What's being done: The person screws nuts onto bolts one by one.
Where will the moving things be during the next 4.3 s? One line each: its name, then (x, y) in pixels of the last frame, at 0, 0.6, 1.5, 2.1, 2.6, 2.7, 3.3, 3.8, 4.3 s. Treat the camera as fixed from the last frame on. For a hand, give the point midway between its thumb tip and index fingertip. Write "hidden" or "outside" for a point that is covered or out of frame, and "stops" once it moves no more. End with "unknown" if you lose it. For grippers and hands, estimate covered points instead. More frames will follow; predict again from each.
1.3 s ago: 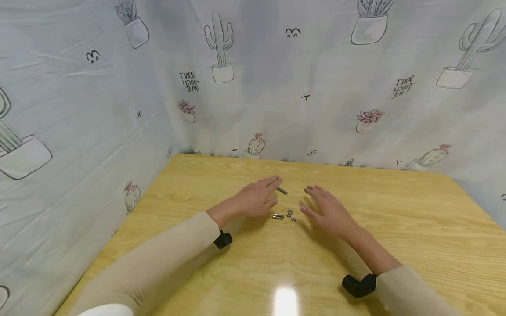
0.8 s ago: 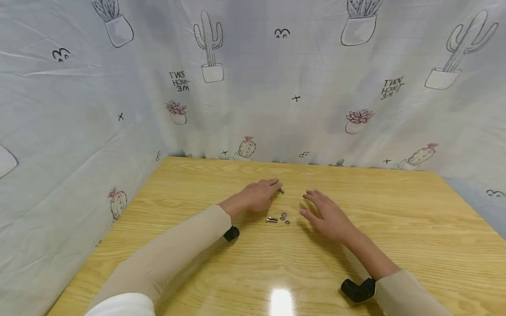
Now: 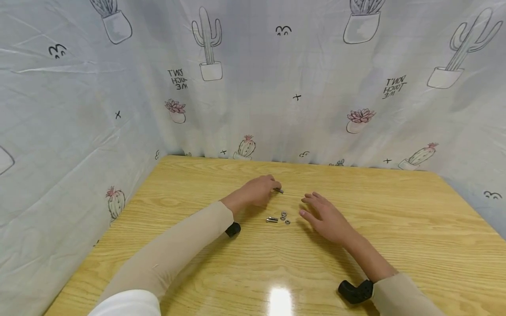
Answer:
long silver bolt: (279, 190) (274, 191) (268, 189) (262, 182) (259, 178) (259, 179) (257, 185) (260, 188) (261, 193)
left hand: (274, 192) (271, 190) (264, 190) (259, 186) (256, 183) (256, 184) (255, 188) (256, 191) (257, 195)
right hand: (299, 207) (298, 205) (286, 199) (282, 212) (282, 214) (282, 215) (279, 215) (281, 216) (283, 208)

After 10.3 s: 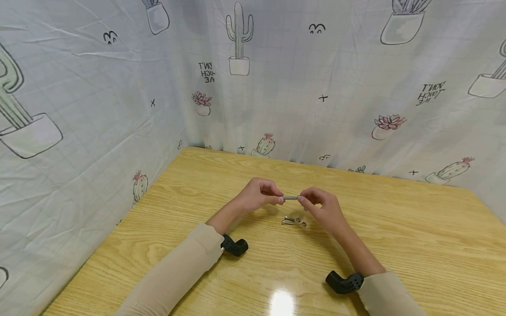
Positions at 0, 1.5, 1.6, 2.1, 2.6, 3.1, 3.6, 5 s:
right hand: (297, 199) (299, 200) (299, 200) (301, 204) (302, 209) (302, 199) (304, 204) (303, 205)

